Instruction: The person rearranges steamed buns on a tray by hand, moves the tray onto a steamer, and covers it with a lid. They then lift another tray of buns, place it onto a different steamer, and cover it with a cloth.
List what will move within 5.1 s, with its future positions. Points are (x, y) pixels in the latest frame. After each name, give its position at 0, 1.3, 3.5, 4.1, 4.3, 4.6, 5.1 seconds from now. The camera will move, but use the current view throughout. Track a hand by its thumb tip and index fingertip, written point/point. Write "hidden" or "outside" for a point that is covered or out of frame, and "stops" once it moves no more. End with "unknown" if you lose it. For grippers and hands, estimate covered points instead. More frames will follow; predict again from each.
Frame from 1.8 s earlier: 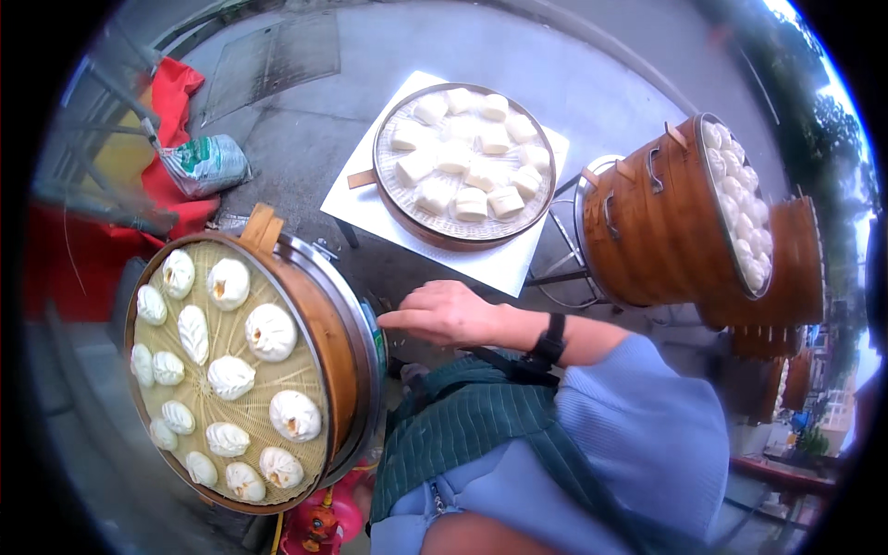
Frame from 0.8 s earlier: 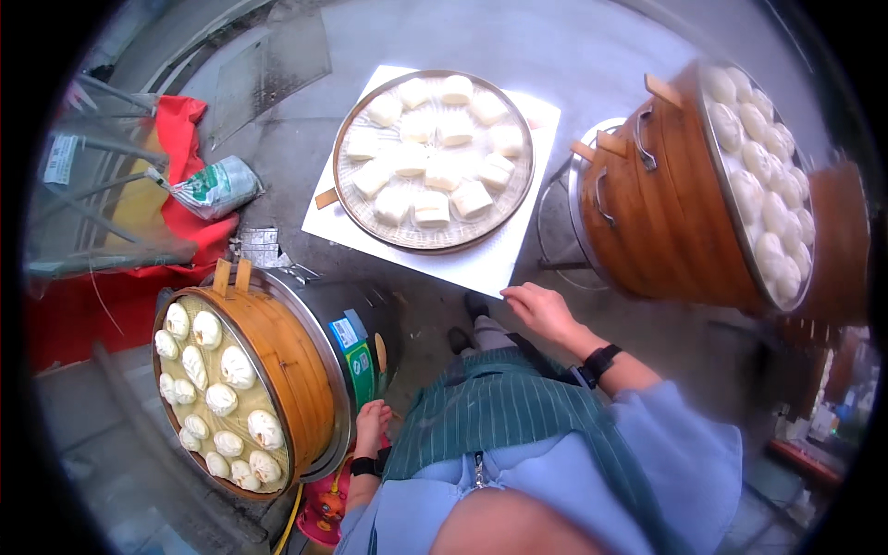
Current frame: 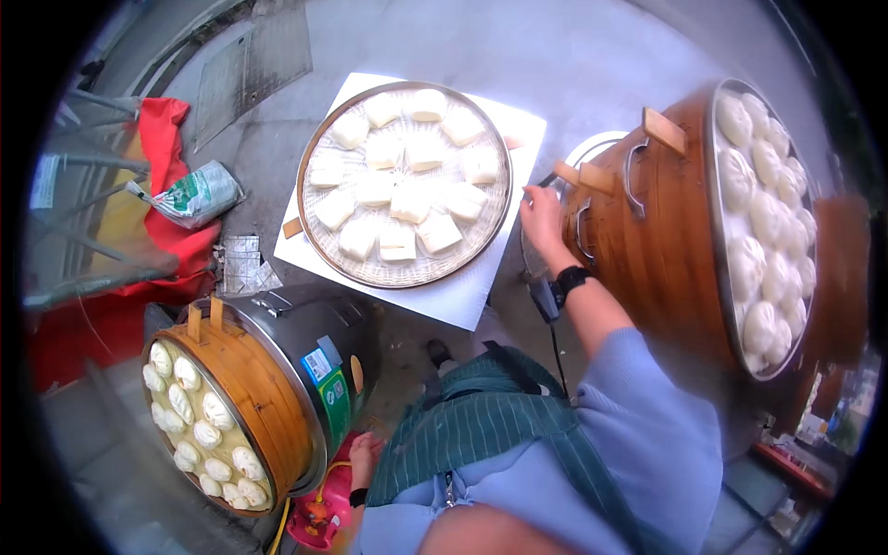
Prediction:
left hand: (368, 431)/(371, 429) (385, 428)/(389, 426) (388, 378)/(389, 375) (644, 383)/(639, 377) (687, 382)/(682, 376) (733, 390)/(727, 386) (783, 408)/(779, 407)
right hand: (524, 199)/(525, 185) (533, 234)/(532, 222) (569, 430)/(569, 418) (667, 439)/(667, 432) (681, 440)/(680, 433) (692, 454)/(691, 450) (724, 475)/(724, 472)

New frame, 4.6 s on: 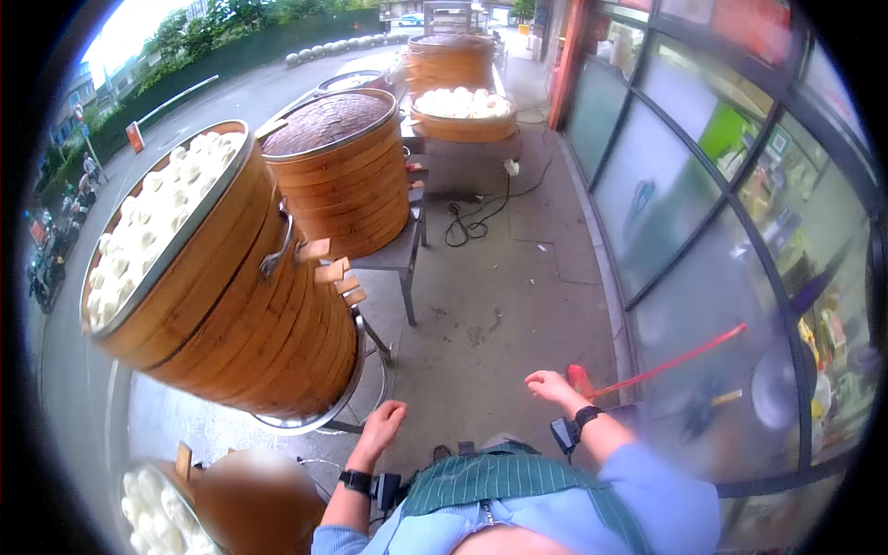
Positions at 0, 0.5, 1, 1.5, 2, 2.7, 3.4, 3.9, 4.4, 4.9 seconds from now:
steamer tray of buns with white liner: (160, 516) (160, 516) (160, 516) (160, 516) (160, 516) (160, 516) (160, 516) (160, 516) outside outside
left hand: (403, 405)/(405, 404) (448, 213)/(451, 217) (426, 160)/(429, 164) (422, 138)/(424, 142) (422, 201)/(420, 207) (416, 339)/(411, 343) outside outside unknown
right hand: (529, 382)/(526, 378) (574, 258)/(571, 257) (548, 162)/(544, 164) (513, 99)/(508, 100) (433, 114)/(425, 118) (370, 212)/(366, 224) (252, 421)/(246, 425) (181, 430)/(181, 437) (167, 503)/(166, 491) outside

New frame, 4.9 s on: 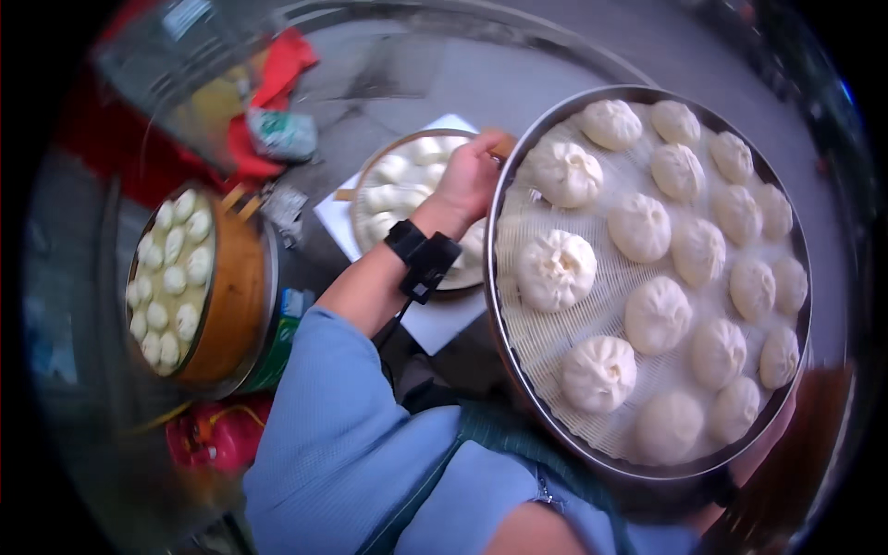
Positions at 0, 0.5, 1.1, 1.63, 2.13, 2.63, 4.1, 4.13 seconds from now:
steamer tray of buns with white liner: (648, 280) (628, 170) (715, 273) (726, 281) (730, 284) (764, 301) hidden hidden
left hand: (506, 132)/(532, 139) (357, 139)/(388, 135) (466, 223)/(478, 218) (472, 231)/(483, 231) (437, 214)/(450, 215) (451, 225)/(458, 211) unknown
right hand: (763, 422)/(763, 398) (820, 270)/(810, 245) (799, 308)/(785, 297) (784, 320)/(772, 308) (772, 323)/(761, 310) (771, 323)/(763, 309) unknown

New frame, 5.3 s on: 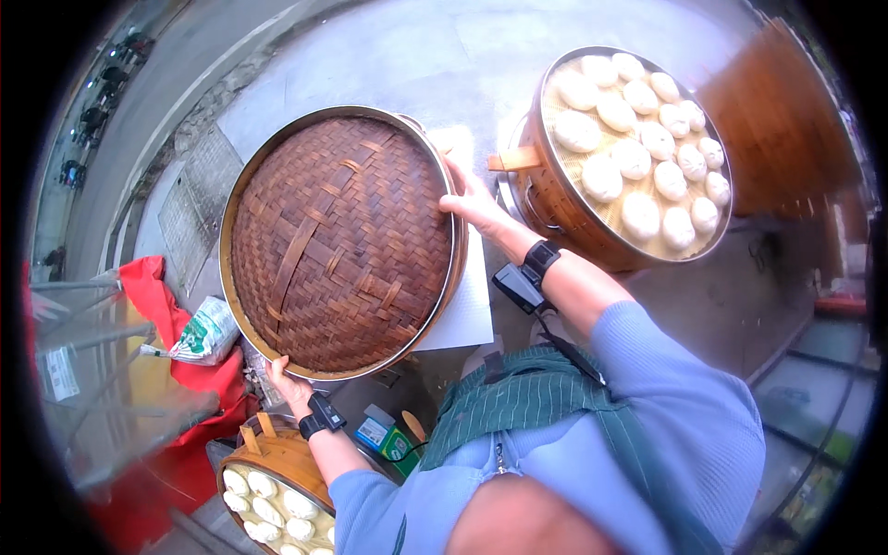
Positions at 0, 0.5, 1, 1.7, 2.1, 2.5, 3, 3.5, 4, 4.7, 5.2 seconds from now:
woven bamboo steamer lid: (340, 243) (339, 236) (299, 194) (299, 194) (299, 194) (299, 194) hidden hidden hidden hidden hidden
steamer tray of buns with yellow liner: (634, 153) (634, 153) (634, 153) (626, 158) (650, 150) (643, 150) (644, 141) (642, 132) (588, 152) (679, 119) (679, 119)
cloth-covered steamer tray: hidden hidden hidden hidden hidden hidden (757, 155) (757, 155) (752, 168) (763, 173) (748, 178)
bamboo steamer tray with wooden handles: hidden hidden hidden hidden hidden hidden hidden (720, 183) (720, 183) (720, 183) (715, 200)
left hand: (282, 356)/(274, 340) (283, 339)/(281, 326) (348, 230)/(341, 213) (460, 163)/(475, 161) (482, 159)/(491, 150) (486, 149)/(489, 145) (487, 191)/(476, 191) (472, 189)/(465, 189) (512, 286)/(498, 279) (656, 277)/(652, 279) (676, 164)/(660, 169)
right hand: (442, 198)/(438, 155) (442, 199)/(449, 158) (727, 139)/(732, 128) (699, 139)/(697, 138) (725, 143)/(719, 136) (704, 132)/(694, 123) (668, 103)/(657, 99) (686, 86)/(677, 90) (733, 218)/(736, 210) (752, 213)/(756, 205) (775, 198)/(778, 192)

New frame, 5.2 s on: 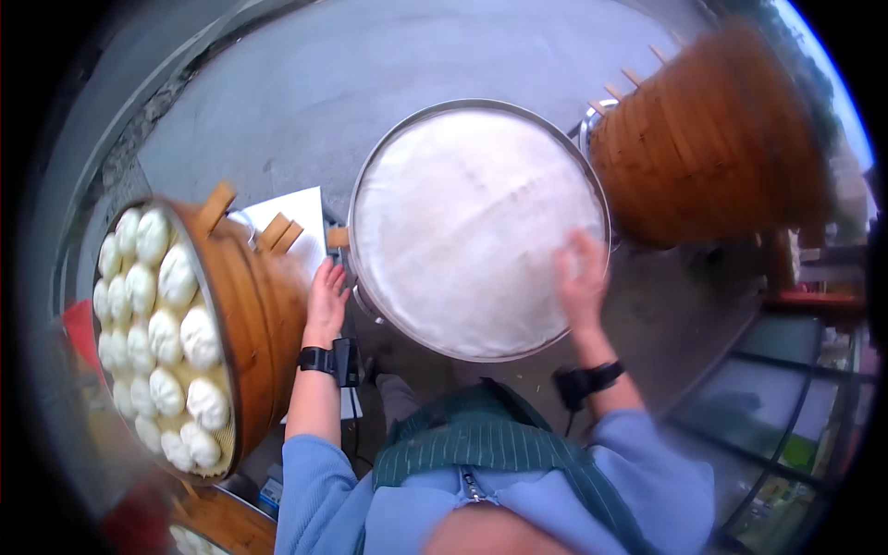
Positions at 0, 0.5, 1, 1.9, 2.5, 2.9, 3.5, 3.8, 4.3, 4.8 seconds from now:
cloth-covered steamer tray: (479, 229) (479, 225) (479, 231) (430, 471) outside outside outside outside outside outside
bamboo steamer tray with wooden handles: (383, 306) (402, 315) (418, 321) (425, 509) outside outside outside outside (202, 544) (202, 544)
left hand: (324, 259)/(332, 255) (332, 226)/(346, 223) (336, 235)/(351, 228) (313, 523)/(313, 517) outside outside outside outside outside unknown
right hand: (561, 248)/(574, 230) (606, 203)/(591, 202) unknown

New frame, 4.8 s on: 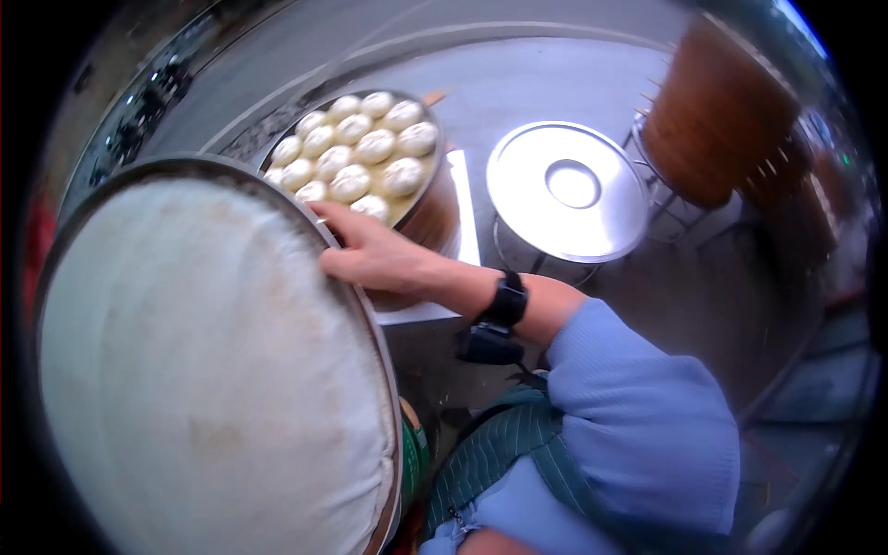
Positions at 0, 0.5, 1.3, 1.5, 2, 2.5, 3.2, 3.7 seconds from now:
cloth-covered steamer tray: (215, 368) (551, 175) (556, 194) (575, 165) stops
woven bamboo steamer lid: hidden hidden hidden (801, 140) (801, 140) (801, 140) (784, 134) (785, 137)
left hand: outside (454, 183)/(422, 151) (470, 194)/(457, 187) (532, 178)/(518, 165) (743, 223)/(745, 220) (777, 199)/(778, 196) (754, 115)/(745, 111) (753, 119)/(751, 120)
right hand: (326, 254)/(296, 211) (649, 219)/(647, 201) (625, 223)/(628, 213) (640, 225)/(634, 220) (752, 315)/(748, 312) (801, 298)/(798, 298) (811, 163)/(808, 166) (804, 165)/(801, 161)

